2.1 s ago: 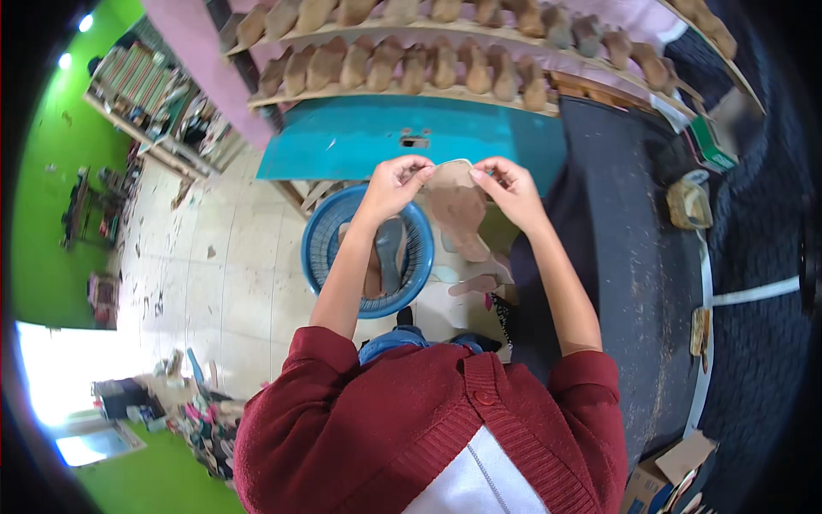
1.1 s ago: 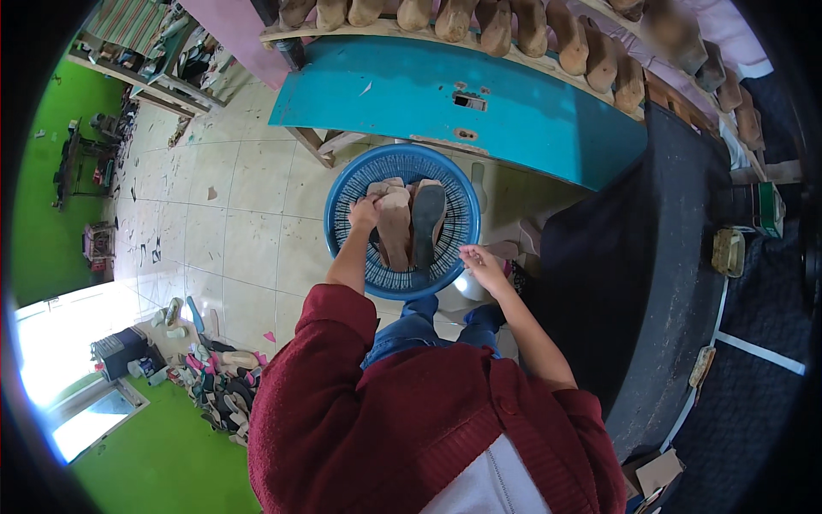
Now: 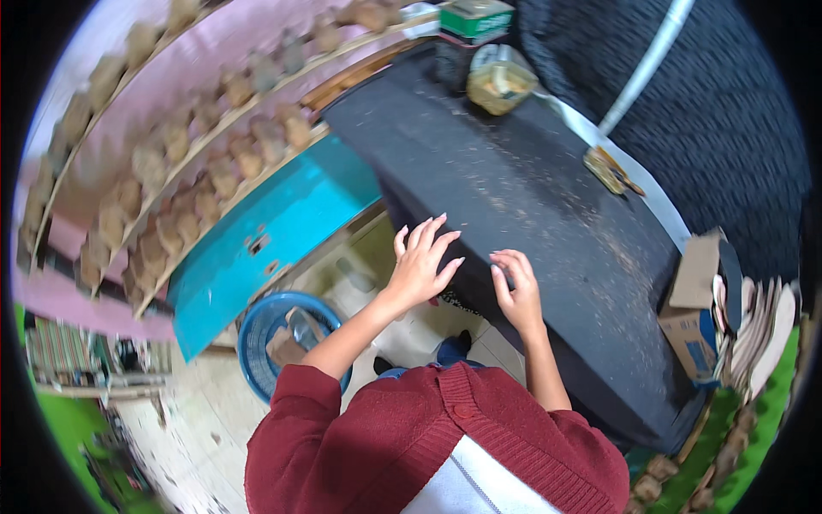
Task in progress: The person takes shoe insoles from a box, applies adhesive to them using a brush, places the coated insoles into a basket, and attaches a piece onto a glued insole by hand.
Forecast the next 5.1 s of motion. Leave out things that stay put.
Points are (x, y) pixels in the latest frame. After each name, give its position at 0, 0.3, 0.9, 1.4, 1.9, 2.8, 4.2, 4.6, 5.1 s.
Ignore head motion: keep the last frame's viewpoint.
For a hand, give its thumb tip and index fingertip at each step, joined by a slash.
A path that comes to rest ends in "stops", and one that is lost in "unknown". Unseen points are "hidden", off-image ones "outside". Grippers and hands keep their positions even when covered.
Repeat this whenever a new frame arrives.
black insole: (731, 279) (731, 279) (731, 279) (736, 284) (741, 269) (560, 237) stops
glue brush with orange handle: (618, 173) (618, 173) (618, 173) (618, 173) (618, 173) (618, 173) (617, 170) (632, 182) (637, 169)
left hand: (457, 263)/(455, 235) (573, 260)/(582, 237) (683, 298)/(692, 284) (699, 297)/(705, 285) (688, 231)/(691, 240) (522, 211)/(525, 176) (516, 227)/(525, 187) (516, 224)/(526, 188) (514, 218)/(525, 188)
right hand: (498, 271)/(497, 260) (611, 276)/(614, 266) (712, 341)/(716, 339) (729, 329)/(732, 334) (738, 323)/(743, 330) (628, 271)/(630, 274) (634, 164)/(629, 171) (650, 178)/(647, 186) (646, 175)/(650, 171)

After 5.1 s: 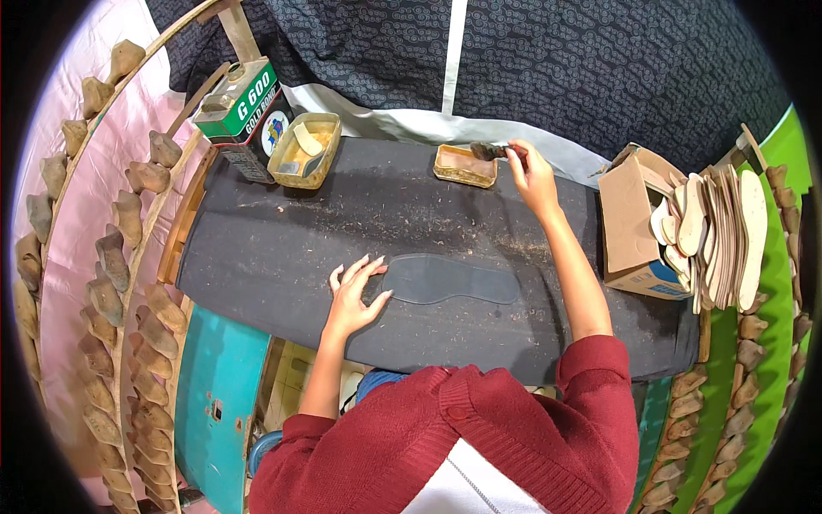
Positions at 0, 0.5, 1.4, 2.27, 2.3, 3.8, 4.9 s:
glue brush with orange handle: (497, 152) (507, 163) (447, 254) (447, 259) (451, 259) (435, 258) (470, 279)
right hand: (511, 153)/(514, 143) (537, 163)/(533, 163) (485, 244)/(474, 247) (472, 248)/(477, 247) (477, 248)/(481, 248) (458, 244)/(464, 245) (496, 269)/(501, 269)

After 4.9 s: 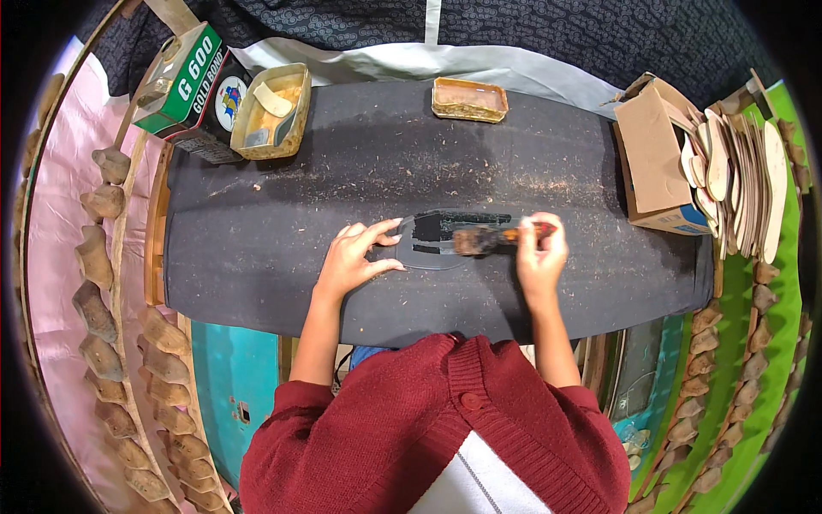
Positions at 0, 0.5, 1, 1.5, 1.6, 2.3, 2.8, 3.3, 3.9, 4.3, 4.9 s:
glue brush with orange handle: (501, 236) (469, 229) (508, 242) (477, 243) (498, 245) (480, 251) (468, 245) (471, 248) (491, 246) (506, 236) (563, 238)
left hand: (402, 268)/(397, 219) (402, 268)/(398, 219) (401, 269)/(397, 220) (400, 268)/(396, 221) (399, 268)/(396, 222) (398, 264)/(395, 223) (393, 251)/(397, 222) stops
right hand: (527, 220)/(532, 219) (491, 211)/(498, 208) (525, 225)/(532, 223) (495, 225)/(503, 224) (516, 227)/(522, 226) (495, 233)/(502, 231) (487, 228)/(494, 227) (490, 230)/(497, 227) (507, 230)/(515, 227) (519, 220)/(526, 218) (581, 222)/(586, 223)

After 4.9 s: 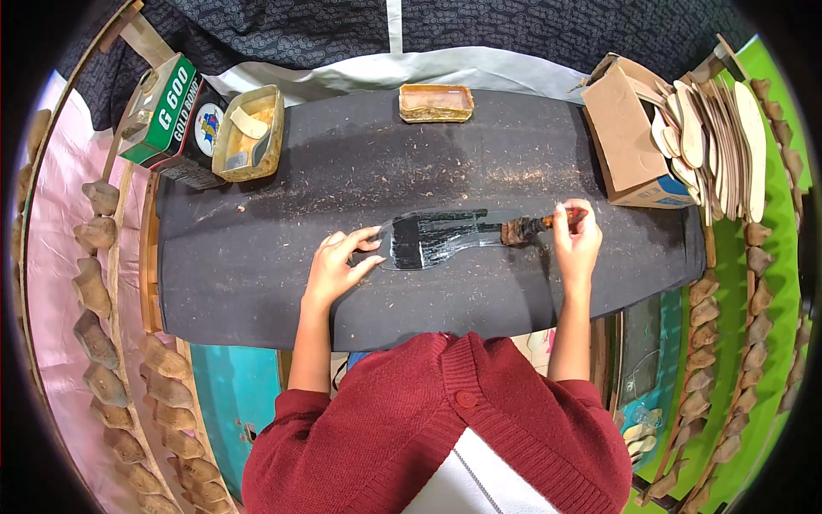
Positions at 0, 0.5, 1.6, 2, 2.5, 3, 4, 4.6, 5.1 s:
glue brush with orange handle: (541, 225) (535, 226) (466, 216) (520, 222) (445, 213) (507, 207) (502, 198) (511, 202) (557, 213)
left hand: (378, 261)/(375, 229) (379, 261)/(375, 232) (379, 259)/(374, 230) (378, 259)/(373, 224) stops
right hand: (557, 206)/(562, 207) (554, 210)/(558, 209) (460, 216)/(470, 210) (520, 210)/(529, 207) (444, 197)/(455, 192) (503, 188)/(512, 183) (510, 177)/(519, 176) (521, 180)/(530, 178) (576, 197)/(582, 201)

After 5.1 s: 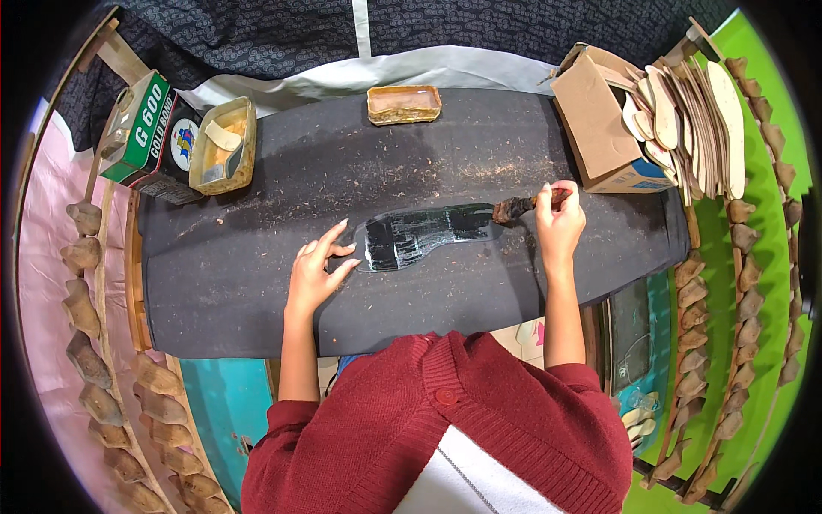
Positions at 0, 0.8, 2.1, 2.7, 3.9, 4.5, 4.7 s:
glue brush with orange handle: (529, 204) (491, 228) (532, 218) (531, 209) (502, 201) (531, 204) (521, 211)
right hand: (547, 187)/(554, 190) (497, 209)/(506, 210) (547, 197)/(552, 200) (539, 189)/(545, 192) (519, 176)/(524, 177) (550, 182)/(553, 185) (544, 187)/(548, 189)

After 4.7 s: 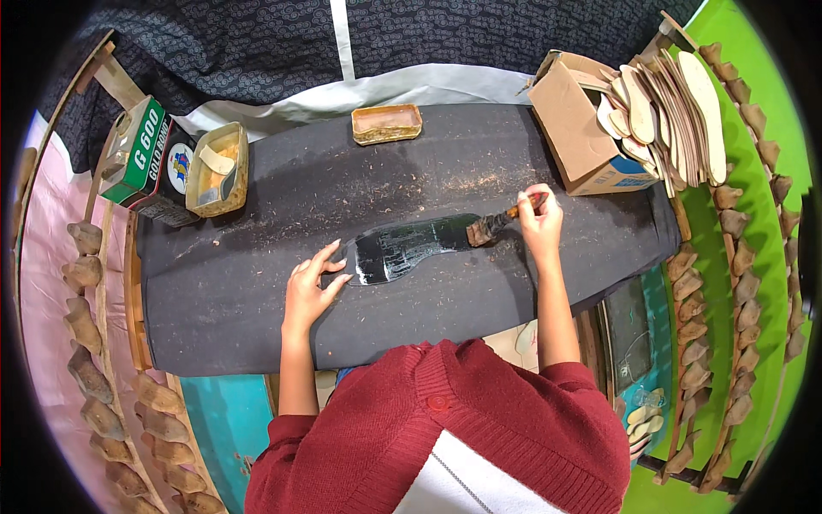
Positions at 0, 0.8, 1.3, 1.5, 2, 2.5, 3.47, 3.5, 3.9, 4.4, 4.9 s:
black insole: (416, 244) (416, 244) (416, 244) (416, 244) (416, 244) (408, 248) (413, 244) (413, 242) (420, 243) (426, 292) (359, 503)
glue brush with orange handle: (503, 217) (513, 219) (435, 107) (425, 108) stops
left hand: (347, 278)/(336, 242) (346, 276)/(333, 240) (330, 275)/(308, 247) (329, 275)/(309, 248) (326, 269)/(313, 248) (326, 271)/(313, 249) (337, 292)/(317, 272) (339, 292)/(319, 273) (350, 278)/(351, 273) (335, 308)/(331, 306) outside
right hand: (525, 193)/(529, 194) (525, 197)/(531, 199) (463, 91)/(464, 98) (445, 91)/(447, 98) (458, 104)/(456, 113) (350, 230)/(343, 238) (363, 251)/(355, 244) (362, 251)/(354, 243) (354, 240)/(351, 230) (344, 257)/(341, 243) (289, 483)/(281, 475)

